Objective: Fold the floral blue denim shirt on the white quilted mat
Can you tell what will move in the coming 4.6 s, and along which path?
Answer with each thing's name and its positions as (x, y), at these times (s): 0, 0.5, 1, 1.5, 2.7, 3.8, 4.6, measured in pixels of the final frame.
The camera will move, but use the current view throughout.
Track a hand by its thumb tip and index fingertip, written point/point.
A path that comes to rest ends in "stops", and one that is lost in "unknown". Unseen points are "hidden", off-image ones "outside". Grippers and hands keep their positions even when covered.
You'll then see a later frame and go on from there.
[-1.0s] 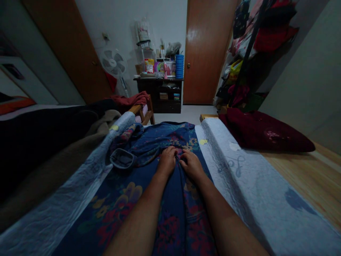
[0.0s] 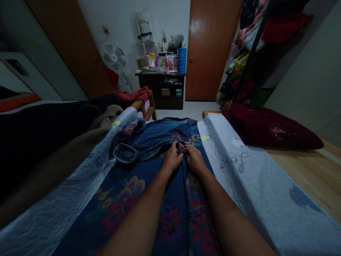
blue floral denim shirt: (168, 186) (169, 187) (170, 187) (169, 187) (167, 187) (161, 188) (159, 188)
left hand: (181, 155)/(178, 143) (181, 154)/(185, 149) (179, 153)/(182, 149) (173, 148)/(168, 137) (170, 154)/(175, 153) (149, 148)/(154, 145) (144, 139)/(144, 131)
right hand: (188, 154)/(182, 152) (187, 155)/(182, 151) (185, 165)/(181, 152) (181, 159)/(180, 149) (182, 157)/(176, 147) (183, 152)/(180, 152) (186, 153)/(183, 147)

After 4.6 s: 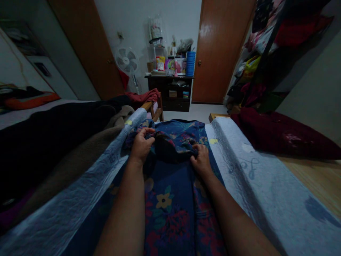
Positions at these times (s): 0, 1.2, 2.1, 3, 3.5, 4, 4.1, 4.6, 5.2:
blue floral denim shirt: (167, 188) (167, 187) (168, 185) (168, 186) (167, 183) (169, 180) stops
left hand: (154, 139)/(155, 132) (167, 157)/(164, 151) (159, 142)/(157, 139) (171, 143)/(172, 142) (174, 143)/(173, 141) (178, 141)/(175, 138) (176, 142)/(173, 136) (180, 141)/(177, 132) (194, 159)/(199, 153)
right hand: (194, 155)/(191, 149) (195, 152)/(195, 152) (186, 157)/(186, 148) (185, 155)/(187, 147) (193, 140)/(192, 137) (187, 137)/(191, 132) (188, 135)/(192, 131) (189, 133)/(192, 128) (191, 134)/(190, 128)

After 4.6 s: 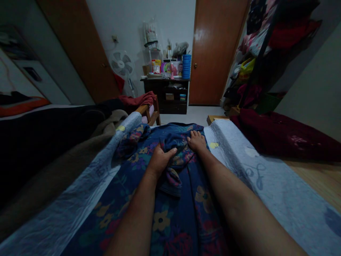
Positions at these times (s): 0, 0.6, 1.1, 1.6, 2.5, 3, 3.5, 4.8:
left hand: (179, 148)/(174, 138) (195, 169)/(200, 161) (195, 173)/(201, 168) unknown
right hand: (188, 137)/(191, 131) (189, 138)/(189, 132) (197, 133)/(192, 132) (190, 139)/(191, 136) (193, 147)/(191, 143) (182, 153)/(185, 155) (185, 155)/(182, 154) (178, 157)/(173, 155)

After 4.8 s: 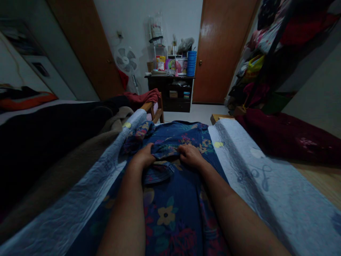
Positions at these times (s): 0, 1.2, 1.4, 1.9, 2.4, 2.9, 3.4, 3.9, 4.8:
left hand: (156, 159)/(155, 145) (144, 148)/(151, 145) (137, 141)/(143, 136) (133, 136)/(135, 132) (137, 131)/(137, 131) (137, 138)/(142, 133) (171, 163)/(174, 154) (166, 152)/(170, 151) (169, 144)/(171, 141)
right hand: (182, 155)/(178, 153) (183, 151)/(179, 150) (185, 150)/(181, 149) (183, 154)/(179, 154) (179, 155)/(176, 156) (180, 155)/(176, 156) (186, 151)/(180, 150) (189, 151)/(186, 150) (183, 154)/(184, 152)

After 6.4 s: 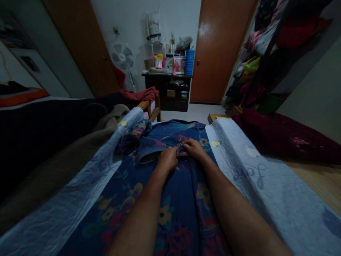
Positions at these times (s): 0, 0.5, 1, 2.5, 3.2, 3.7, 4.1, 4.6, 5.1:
blue floral denim shirt: (168, 189) (166, 186) (166, 188) (167, 187) (170, 189) (174, 187) (174, 190) (176, 192) (176, 193)
left hand: (173, 157)/(177, 155) (178, 157)/(178, 158) (174, 160)/(178, 161) (180, 159)/(183, 157) (182, 161)/(183, 156) (188, 163)/(192, 153) (190, 164)/(193, 153) (189, 162)/(193, 159) (186, 159)/(190, 158)
right hand: (183, 145)/(182, 148) (180, 131)/(177, 130) (178, 131)/(179, 135) (184, 131)/(181, 129) (186, 131)/(184, 127) (187, 136)/(192, 130) (196, 130)/(199, 126) (193, 140)/(196, 137) (200, 149)/(198, 144)

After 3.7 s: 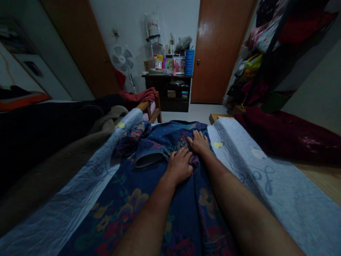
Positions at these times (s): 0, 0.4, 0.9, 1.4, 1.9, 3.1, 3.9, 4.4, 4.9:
blue floral denim shirt: (175, 192) (176, 195) (177, 197) (177, 198) (177, 195) (173, 198) (167, 196) (165, 199) (170, 200)
left hand: (190, 166)/(194, 155) (191, 168)/(195, 155) (190, 164)/(194, 161) (187, 162)/(192, 161) (188, 160)/(191, 160) (177, 155)/(180, 154) (156, 155)/(157, 145) (152, 137)/(155, 135) (209, 191)/(212, 189)
right hand: (188, 137)/(193, 131) (197, 131)/(200, 126) (195, 141)/(198, 138) (202, 151)/(199, 146) (197, 142)/(204, 137) (198, 159)/(198, 151) (192, 160)/(191, 151) (190, 161)/(187, 156) (213, 147)/(202, 148)

